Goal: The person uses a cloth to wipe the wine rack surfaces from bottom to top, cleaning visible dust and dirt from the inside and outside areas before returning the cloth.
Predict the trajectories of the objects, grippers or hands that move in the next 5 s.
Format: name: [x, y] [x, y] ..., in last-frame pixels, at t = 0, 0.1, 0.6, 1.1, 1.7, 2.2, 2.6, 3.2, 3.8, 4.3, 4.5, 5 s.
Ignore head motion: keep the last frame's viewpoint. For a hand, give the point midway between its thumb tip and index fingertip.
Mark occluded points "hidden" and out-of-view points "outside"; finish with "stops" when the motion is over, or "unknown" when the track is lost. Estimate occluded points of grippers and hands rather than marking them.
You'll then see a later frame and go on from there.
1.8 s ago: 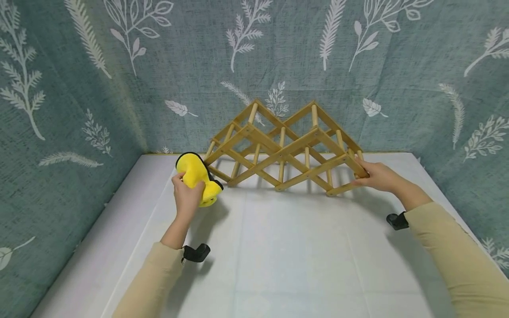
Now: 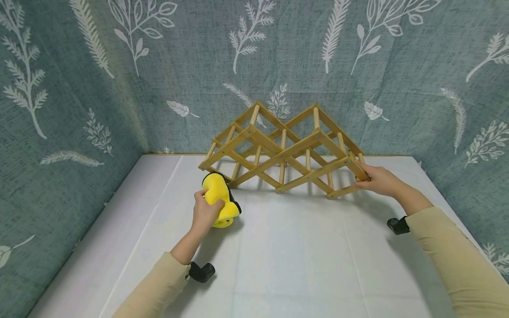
yellow cloth with black trim: [221, 200] [223, 202] [252, 187] [296, 169] [296, 179] [227, 206] [246, 196] [311, 161] [298, 197] [271, 209] [288, 205] [327, 189]
left hand: [210, 195] [212, 197] [241, 180] [286, 162] [284, 177] [219, 199] [237, 188] [303, 155] [290, 192] [267, 202] [282, 198] [320, 182]

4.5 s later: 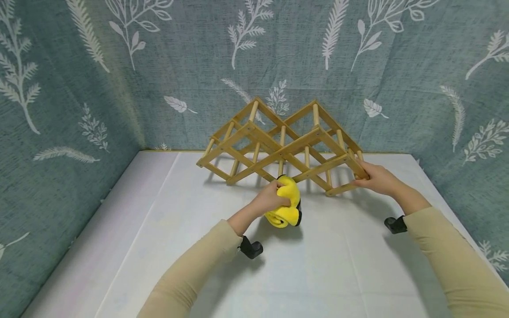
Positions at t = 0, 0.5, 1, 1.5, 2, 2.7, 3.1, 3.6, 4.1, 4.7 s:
yellow cloth with black trim: [286, 202] [326, 187] [346, 186] [281, 205] [309, 194] [326, 192] [313, 205] [310, 211] [335, 213] [367, 218]
left hand: [281, 195] [319, 180] [335, 181] [275, 197] [302, 187] [316, 187] [304, 199] [302, 204] [330, 206] [357, 212]
right hand: [342, 173] [341, 173] [346, 176] [343, 169] [344, 169] [351, 173] stops

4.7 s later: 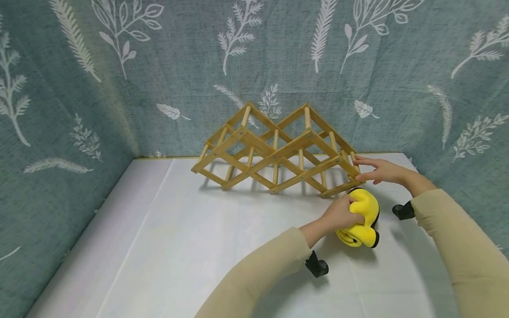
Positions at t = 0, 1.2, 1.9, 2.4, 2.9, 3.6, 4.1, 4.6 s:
yellow cloth with black trim: [361, 217] [325, 210] [286, 209] [287, 220] [300, 212] [228, 202] [196, 188] [173, 191]
left hand: [351, 212] [313, 203] [273, 202] [277, 216] [285, 210] [219, 198] [183, 186] [161, 191]

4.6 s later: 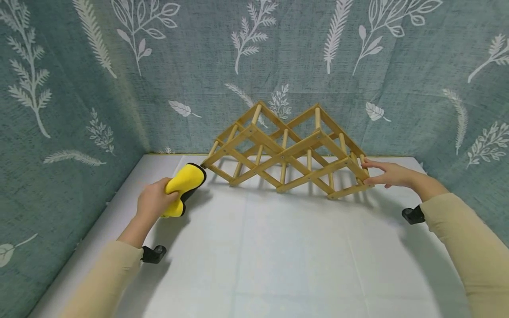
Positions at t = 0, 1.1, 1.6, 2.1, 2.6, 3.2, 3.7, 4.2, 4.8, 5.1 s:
yellow cloth with black trim: [183, 187] [167, 176] [214, 198] [173, 177] [179, 180] [242, 196] [271, 199] [257, 189] [246, 185] [267, 197]
left hand: [171, 186] [159, 178] [202, 194] [162, 177] [166, 180] [229, 193] [257, 198] [244, 186] [234, 184] [253, 196]

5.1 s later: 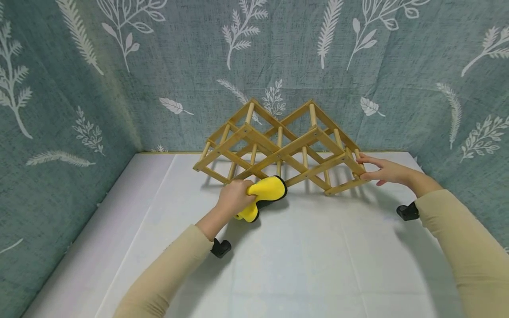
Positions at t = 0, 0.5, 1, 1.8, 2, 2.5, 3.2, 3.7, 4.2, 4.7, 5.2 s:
yellow cloth with black trim: [262, 195] [253, 191] [227, 178] [185, 162] [213, 177] [231, 176] [195, 159] [213, 162] [283, 190] [315, 207] [310, 191]
left hand: [248, 194] [239, 187] [212, 176] [173, 165] [197, 174] [216, 174] [178, 159] [197, 163] [266, 187] [300, 203] [293, 191]

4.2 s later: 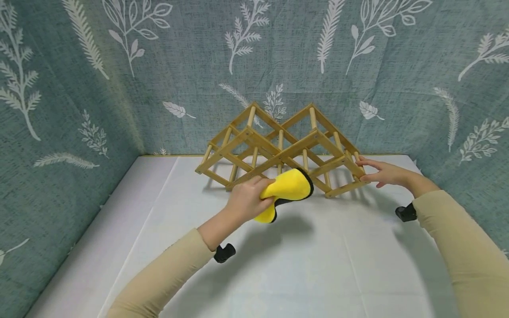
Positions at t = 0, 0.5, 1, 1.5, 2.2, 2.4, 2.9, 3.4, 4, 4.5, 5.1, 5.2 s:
yellow cloth with black trim: [284, 192] [316, 208] [311, 193] [306, 190] [318, 206] [318, 202] [302, 196] [295, 188] [275, 175] [276, 176] [286, 184] [281, 181]
left hand: [267, 189] [301, 205] [294, 193] [289, 187] [301, 203] [300, 201] [285, 193] [278, 188] [258, 175] [258, 177] [269, 183] [265, 179]

